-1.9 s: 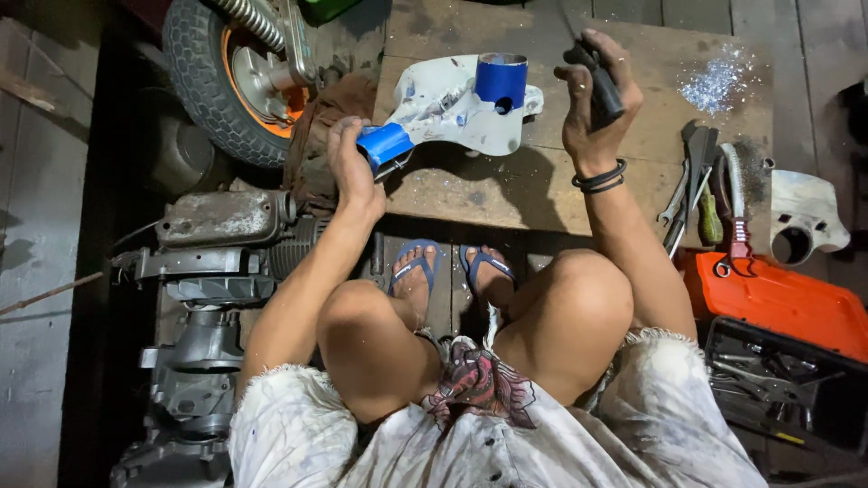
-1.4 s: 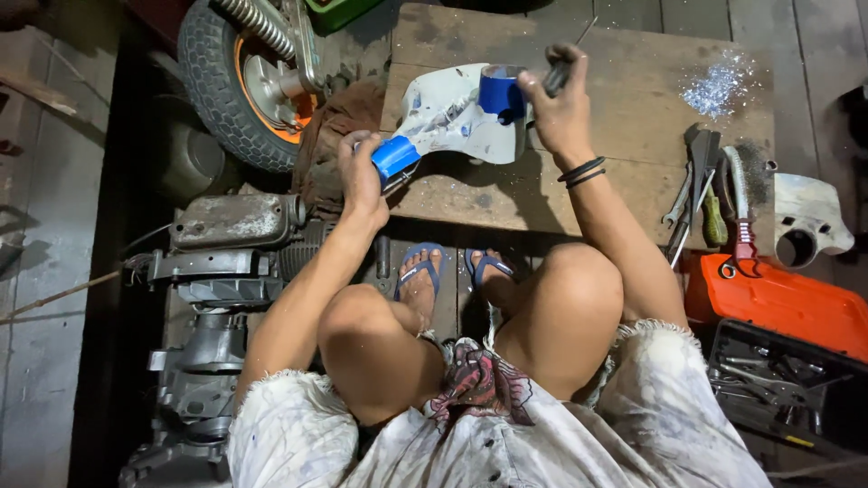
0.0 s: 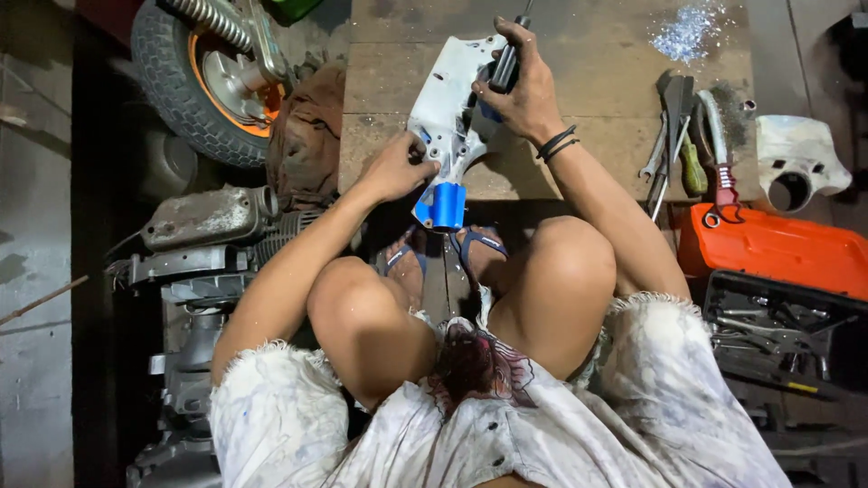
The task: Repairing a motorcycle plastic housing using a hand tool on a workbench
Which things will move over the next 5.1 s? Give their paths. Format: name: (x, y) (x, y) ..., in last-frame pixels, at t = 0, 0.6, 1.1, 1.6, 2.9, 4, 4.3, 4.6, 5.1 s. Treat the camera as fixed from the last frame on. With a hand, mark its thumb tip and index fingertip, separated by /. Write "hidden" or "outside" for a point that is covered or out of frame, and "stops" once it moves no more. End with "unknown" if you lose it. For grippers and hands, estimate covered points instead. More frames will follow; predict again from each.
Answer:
white handlebar housing with blue ends: (452, 119) (468, 123) (471, 120) (459, 116) (447, 86) (404, 99) (394, 97) (399, 100) (407, 102)
black-handled scraping tool: (509, 57) (533, 74) (580, 59) (548, 59) (635, 36) (548, 50) (501, 56) (511, 79) (513, 98)
left hand: (436, 164)/(421, 153) (431, 122)/(443, 104) (435, 125)/(432, 99) (435, 131)/(420, 94) (448, 64)/(427, 9) (383, 89)/(345, 60) (379, 103)/(338, 71) (391, 100)/(359, 80) (392, 75)/(375, 17)
right hand: (479, 85)/(499, 29) (498, 92)/(530, 41) (556, 66)/(585, 32) (498, 89)/(549, 30) (622, 32)/(622, 15) (527, 37)/(529, 28) (475, 53)/(491, 31) (490, 76)/(502, 57) (496, 82)/(498, 74)

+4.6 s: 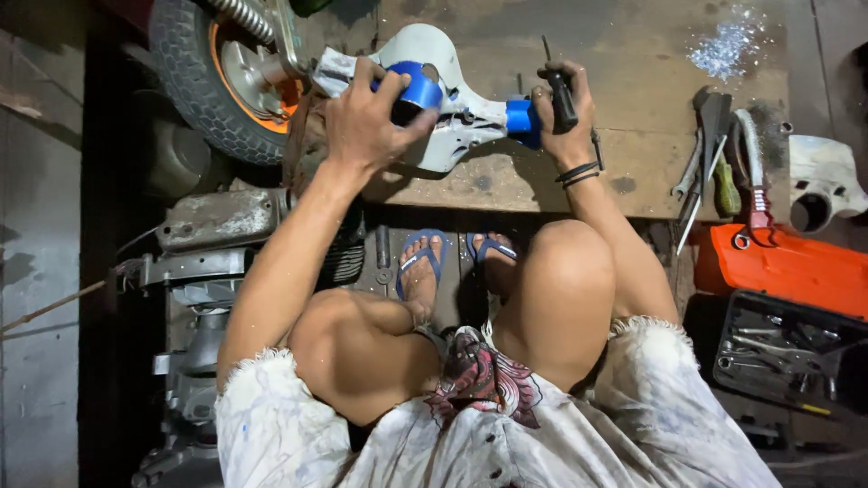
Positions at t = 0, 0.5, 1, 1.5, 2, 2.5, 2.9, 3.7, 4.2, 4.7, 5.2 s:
white handlebar housing with blue ends: (441, 108) (448, 110) (459, 108) (458, 102) stops
black-handled scraping tool: (559, 92) (559, 111) (594, 88) (611, 77) (573, 83) (543, 81) (558, 85) (541, 82) (544, 89) (522, 56) (546, 89)
left hand: (435, 109)/(401, 85) (436, 81)/(420, 19) (452, 41)/(444, 31) (452, 53)/(442, 40) (449, 41)/(445, 39) (451, 39)/(448, 35) (451, 38)/(445, 30) (453, 38)/(448, 36) (459, 48)/(450, 39) stops
right hand: (537, 88)/(550, 68) (544, 95)/(545, 86) (579, 70)/(582, 58) (591, 60)/(608, 46) (549, 85)/(550, 77) (519, 78)/(516, 86) (532, 80)/(525, 90) (517, 77)/(512, 90) (523, 80)/(514, 89) (498, 56)/(500, 71) (528, 79)/(512, 89)

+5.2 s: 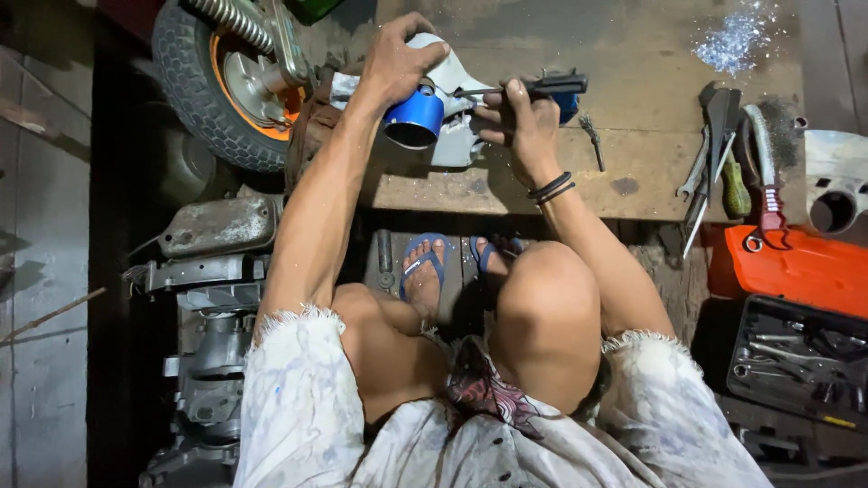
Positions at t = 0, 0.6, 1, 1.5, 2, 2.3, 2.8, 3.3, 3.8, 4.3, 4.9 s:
black-handled scraping tool: (532, 87) (545, 97) (508, 119) (500, 112) (496, 86) (471, 88) (468, 95) (473, 96) (476, 98) (488, 96) (488, 96)
left hand: (442, 46)/(436, 40) (441, 43)/(436, 36) (444, 46)/(437, 41) (445, 44)/(438, 37) (444, 51)/(438, 44) (443, 55)/(438, 47) (441, 57)/(436, 48) (444, 60)/(432, 51) (445, 60)/(434, 50) (446, 57)/(425, 22) (442, 59)/(419, 31)
right hand: (511, 78)/(498, 87) (569, 136)/(528, 67) (506, 135)/(505, 105) (510, 121)/(489, 95) (510, 78)/(555, 87) (490, 67)/(527, 74) (494, 71)/(518, 92) (498, 81)/(522, 86) (501, 80)/(514, 89) (506, 93)/(486, 87) (507, 90)/(487, 84)

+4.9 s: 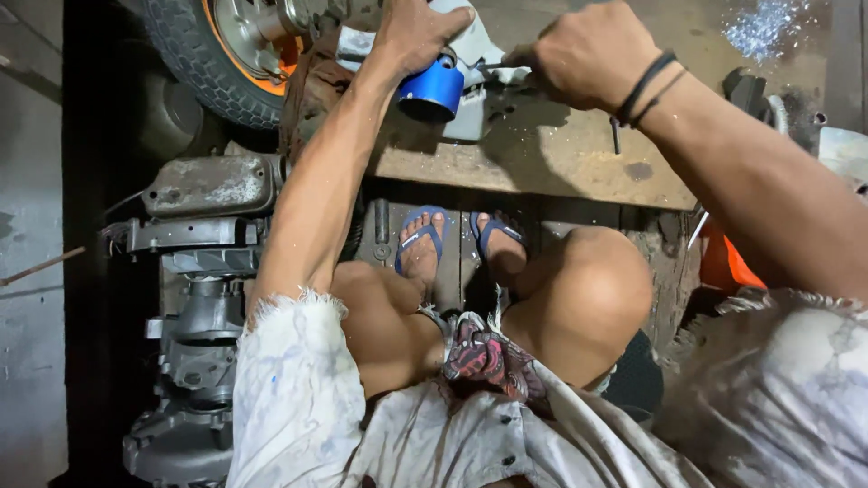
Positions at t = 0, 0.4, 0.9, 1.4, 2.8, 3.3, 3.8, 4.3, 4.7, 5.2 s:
right hand: (532, 58)/(510, 50) (536, 61)/(510, 61) (534, 87)/(515, 68) (520, 97)/(512, 69) (544, 70)/(516, 67) (535, 46)/(545, 57) (539, 58)/(550, 56) (531, 73)/(536, 60) (536, 58)/(503, 49) (522, 87)/(511, 62)

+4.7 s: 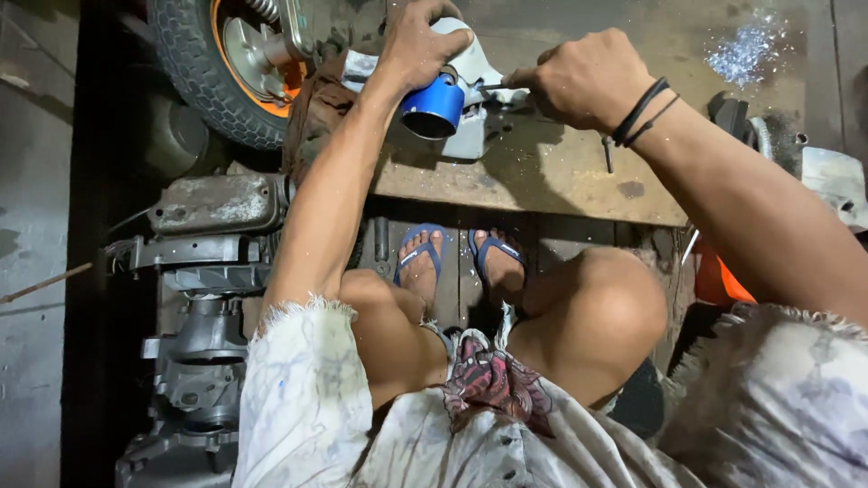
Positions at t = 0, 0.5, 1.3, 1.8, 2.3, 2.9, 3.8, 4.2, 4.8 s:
black-handled scraping tool: (507, 85) (508, 104) (508, 94) (507, 96) (506, 94) (507, 101) (503, 114) (495, 124) (491, 130)
right hand: (533, 86)/(502, 77) (520, 112)/(510, 89) (521, 111)/(512, 86) (524, 114)/(519, 91) (520, 114)/(519, 92) (521, 124)/(510, 96) (502, 136)/(501, 111) (495, 137)/(497, 114) (483, 131)/(486, 119)

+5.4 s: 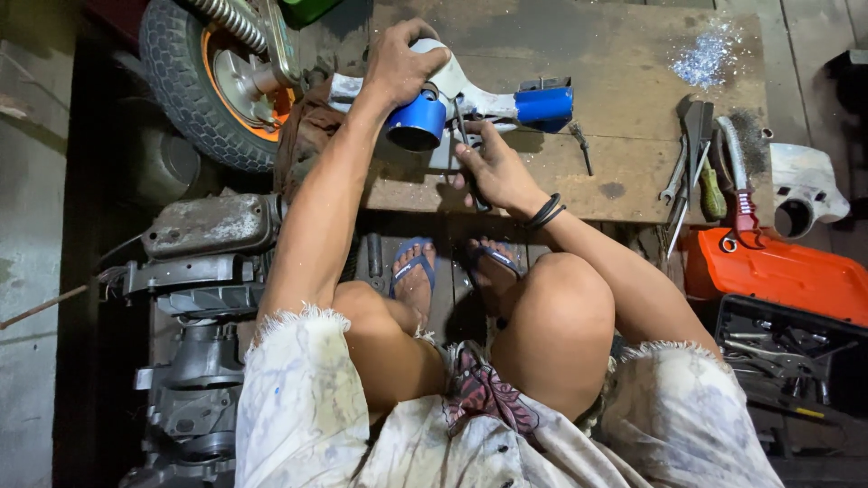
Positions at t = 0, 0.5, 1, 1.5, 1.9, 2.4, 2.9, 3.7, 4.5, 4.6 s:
black-handled scraping tool: (469, 156) (470, 158) (473, 160) (472, 157) (473, 156) (471, 155) (474, 155) (476, 137) (470, 141) (475, 126)
right hand: (457, 147)/(461, 134) (459, 147)/(461, 136) (461, 147)/(461, 135) (461, 145)/(463, 132) (463, 142)/(463, 133) (461, 143)/(461, 130) (463, 145)/(463, 133) (472, 150)/(466, 121) (469, 146)/(464, 123) (472, 143)/(466, 114)

